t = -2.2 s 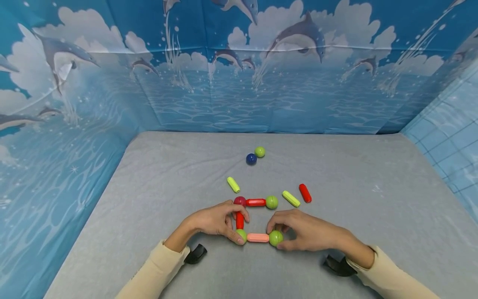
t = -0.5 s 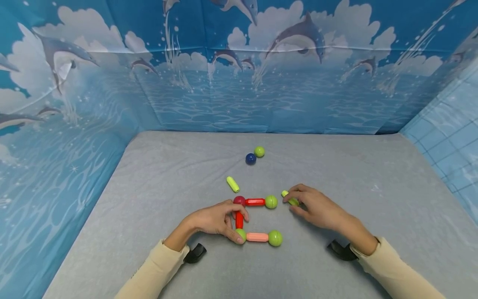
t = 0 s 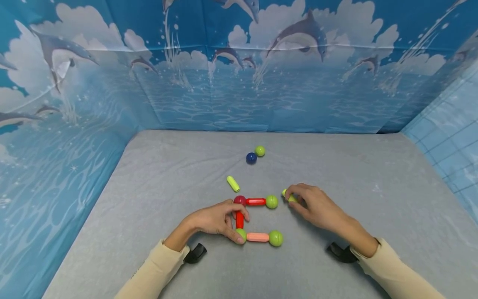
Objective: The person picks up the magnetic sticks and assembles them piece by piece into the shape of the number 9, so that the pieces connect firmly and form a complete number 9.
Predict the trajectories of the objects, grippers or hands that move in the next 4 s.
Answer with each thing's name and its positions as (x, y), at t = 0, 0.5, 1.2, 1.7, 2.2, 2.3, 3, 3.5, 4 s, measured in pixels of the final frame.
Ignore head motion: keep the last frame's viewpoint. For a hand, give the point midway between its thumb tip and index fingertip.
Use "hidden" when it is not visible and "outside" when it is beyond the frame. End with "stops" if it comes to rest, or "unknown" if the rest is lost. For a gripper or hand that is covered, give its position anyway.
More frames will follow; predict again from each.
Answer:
magnetic stick and ball assembly: (257, 219) (257, 219) (258, 217) (263, 213) (264, 211) stops
yellow-green magnetic stick: (289, 197) (282, 209) (275, 218) (279, 212) (280, 210) stops
red magnetic stick: (305, 191) (305, 191) (305, 191) (305, 191) (305, 191) (305, 191) (305, 190) (305, 200) (302, 216)
left hand: (252, 231) (252, 231) (256, 229) (260, 225) (261, 223) (261, 223) (263, 217) stops
right hand: (294, 202) (286, 211) (281, 217) (286, 202) (286, 201) (286, 200) (308, 188) (310, 199) (307, 214)

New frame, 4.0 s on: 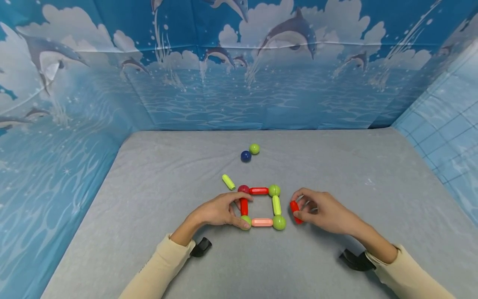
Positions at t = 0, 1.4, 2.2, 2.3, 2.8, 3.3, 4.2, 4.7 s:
red magnetic stick: (297, 212) (285, 241) stops
green magnetic ball: (255, 149) (255, 149) (255, 149) (255, 149) (255, 149) (255, 149) (260, 150) (269, 158)
right hand: (301, 209) (290, 226) (288, 225) (290, 221) (283, 174) (265, 145) (266, 151) (275, 158)

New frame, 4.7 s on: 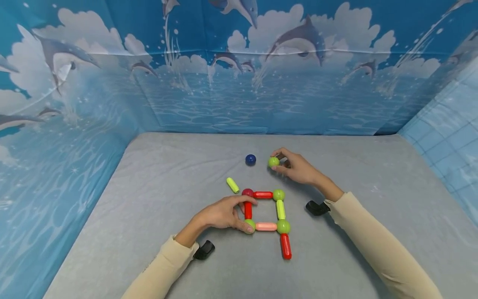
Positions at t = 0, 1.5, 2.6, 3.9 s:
magnetic stick and ball assembly: (264, 211) (266, 209) (269, 201) (268, 203)
yellow-green magnetic stick: (281, 209) (281, 209) (284, 200) (291, 194)
red magnetic stick: (286, 246) (288, 244) (288, 234) (297, 226)
green magnetic ball: (273, 163) (289, 263) (290, 254) (297, 247)
left hand: (263, 218) (264, 215) (265, 209) (241, 189)
right hand: (279, 163) (294, 266) (296, 221) (290, 213)

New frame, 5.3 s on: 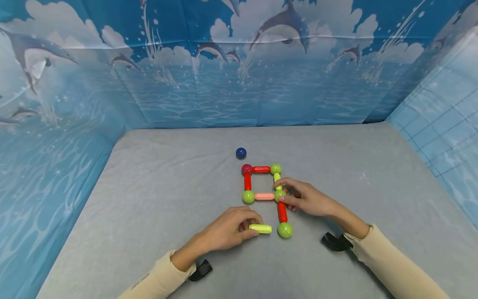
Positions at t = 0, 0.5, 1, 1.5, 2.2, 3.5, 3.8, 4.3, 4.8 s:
dark blue magnetic ball: (240, 153) (240, 153) (240, 153) (240, 153) (240, 153) (237, 156) (234, 161) (237, 206) (245, 225)
left hand: (268, 231) (273, 230) (273, 230) (272, 229) (247, 162) (248, 154) (245, 161) (249, 207) (255, 228)
right hand: (283, 194) (283, 191) (284, 206) (284, 233) stops

